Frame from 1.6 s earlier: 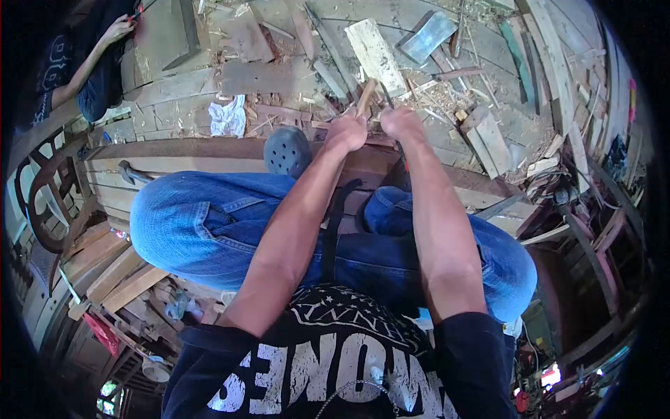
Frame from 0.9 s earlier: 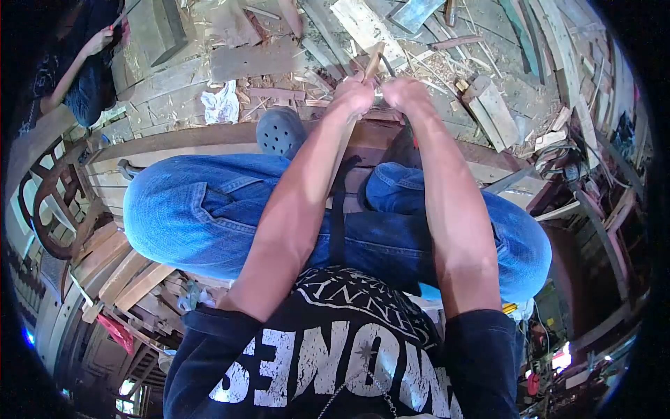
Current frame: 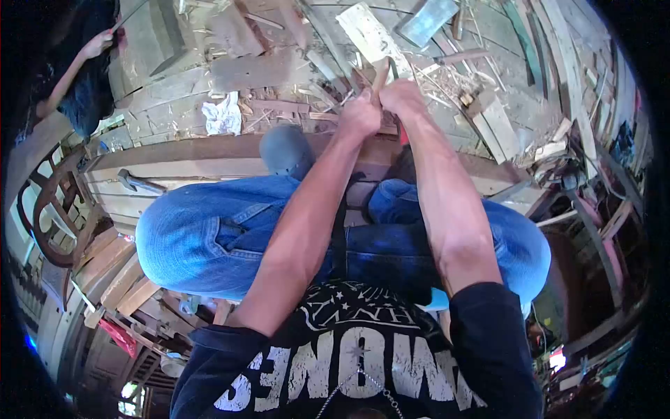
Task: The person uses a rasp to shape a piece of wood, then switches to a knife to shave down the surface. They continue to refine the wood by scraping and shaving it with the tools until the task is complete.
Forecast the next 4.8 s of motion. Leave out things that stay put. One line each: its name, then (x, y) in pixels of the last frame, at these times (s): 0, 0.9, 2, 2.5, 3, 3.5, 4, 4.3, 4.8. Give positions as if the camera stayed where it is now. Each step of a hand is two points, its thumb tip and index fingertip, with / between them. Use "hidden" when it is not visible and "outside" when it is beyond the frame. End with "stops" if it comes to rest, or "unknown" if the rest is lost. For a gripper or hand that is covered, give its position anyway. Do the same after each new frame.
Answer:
chisel with red and black handle: (399, 101) (402, 111) (411, 119) (398, 91) (415, 122) (409, 109) (406, 123) (406, 132) (396, 100)
left hand: (379, 96)/(371, 93) (379, 99)/(368, 98) (378, 101)/(367, 99) (380, 104)/(373, 98) (381, 108)/(369, 99) (380, 105)/(368, 100) (378, 107)/(370, 106) (380, 107)/(370, 100) (384, 113)/(379, 98)
right hand: (386, 83)/(395, 88) (388, 98)/(399, 102) (401, 108)/(404, 118) (385, 102)/(392, 105) (404, 109)/(411, 114) (402, 112)/(406, 113) (393, 104)/(399, 105) (397, 114)/(402, 109) (383, 80)/(391, 84)

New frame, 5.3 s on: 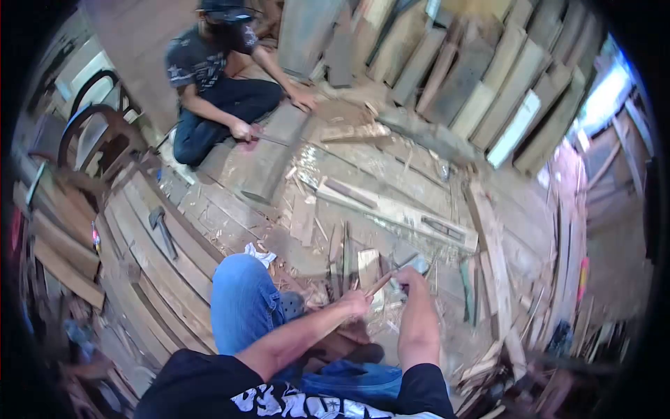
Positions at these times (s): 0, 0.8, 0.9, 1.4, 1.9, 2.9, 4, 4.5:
long wooden stick with tapered tip: (371, 292) (364, 304) (366, 302) (357, 300) (358, 302) (387, 289) (381, 277) (378, 279)
chisel with red and black handle: (402, 278) (403, 270) (403, 269) (404, 264) (403, 268) (410, 255) (490, 182) (490, 182)
left hand: (371, 298)/(367, 291) (414, 286)/(416, 241) (415, 285)/(417, 239) (402, 279)/(402, 232) (404, 281)/(401, 237) (405, 283)/(414, 247) (382, 242)/(411, 275) (385, 241)/(408, 275)
right hand: (395, 281)/(400, 288) (393, 235)/(395, 246) (392, 235)/(395, 247) (392, 246)/(393, 250) (393, 249)/(394, 251) (402, 253)/(403, 262) (486, 171)/(460, 171) (487, 174)/(459, 169)

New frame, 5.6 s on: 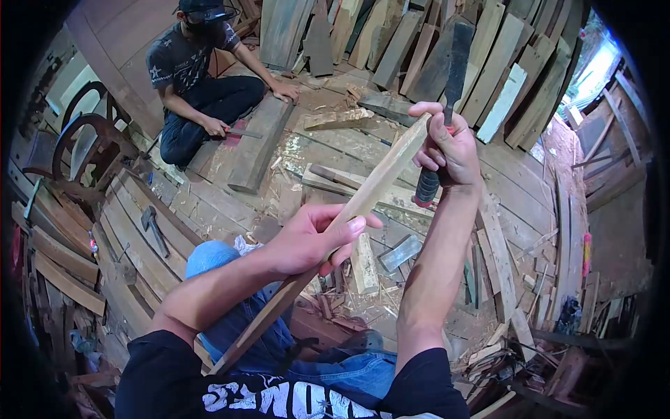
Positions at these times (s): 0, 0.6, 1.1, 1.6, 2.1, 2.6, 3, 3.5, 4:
long wooden stick with tapered tip: (331, 241) (326, 245) (326, 302) (321, 314) (355, 282) (356, 281) (326, 313) (319, 317) (320, 317)
chisel with red and black handle: (445, 120) (436, 137) (376, 294) (355, 308) (364, 307) (362, 307) (363, 306) (356, 306) (357, 302)
left hand: (361, 217)/(377, 225) (359, 199)/(366, 222) (357, 267)/(354, 282) (350, 281)/(345, 296) (355, 289)/(344, 294) stops
right hand: (439, 110)/(411, 112) (417, 124)/(408, 133) (374, 278)/(376, 288) (355, 296)/(364, 293) (362, 292)/(367, 291) (363, 293)/(368, 294) (363, 295)/(362, 298) (356, 286)/(363, 293) (357, 292)/(364, 291)

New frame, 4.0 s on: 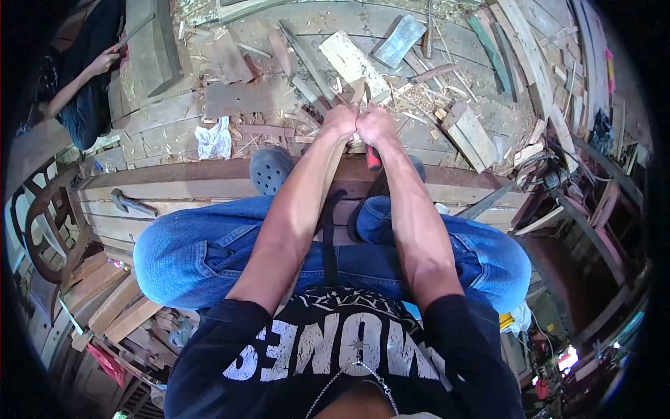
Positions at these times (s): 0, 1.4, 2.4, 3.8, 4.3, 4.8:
left hand: (359, 110)/(350, 125) (356, 100)/(359, 121) stops
right hand: (364, 116)/(372, 109) (359, 116)/(366, 108) (371, 119)/(372, 114) (361, 116)/(371, 105) (354, 104)/(369, 98) (369, 117)/(371, 115)

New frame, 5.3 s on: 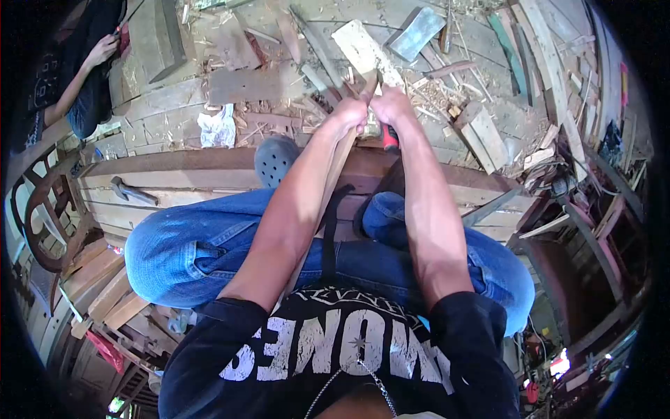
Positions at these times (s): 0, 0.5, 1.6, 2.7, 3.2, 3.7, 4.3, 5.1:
right hand: (372, 100)/(383, 95) (382, 109)/(385, 106) (378, 110)/(385, 104) (368, 94)/(382, 99) (378, 99)/(388, 95) (381, 110)/(385, 93) (367, 93)/(382, 95) (369, 100)/(377, 105)

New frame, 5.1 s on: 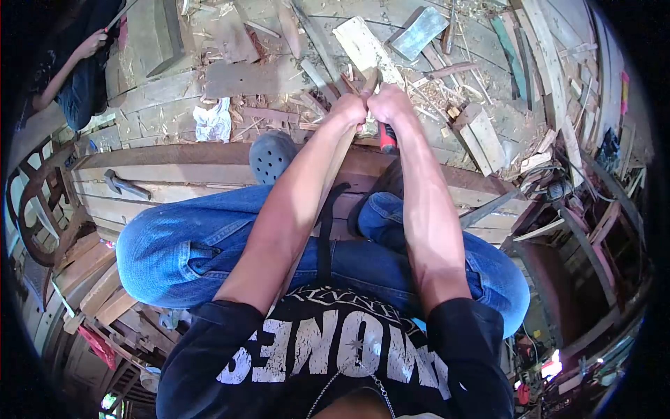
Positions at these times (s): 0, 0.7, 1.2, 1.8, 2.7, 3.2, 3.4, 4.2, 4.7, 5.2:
long wooden stick with tapered tip: (335, 166) (368, 94) (370, 91) (338, 165) (343, 159) (343, 163) (344, 161) (343, 159) (341, 164) (340, 166)
chisel with red and black handle: (383, 115) (388, 122) (386, 120) (398, 120) (381, 126) (381, 129) (382, 128) (387, 113) (391, 132) (390, 126)
right hand: (369, 98)/(377, 103) (378, 103)/(385, 103) (375, 109)/(378, 111) (387, 104)/(394, 98) (370, 92)/(378, 113) (369, 95)/(382, 108) (367, 94)/(381, 112) (380, 95)/(391, 91) (384, 118)/(389, 116) (381, 110)/(382, 114)

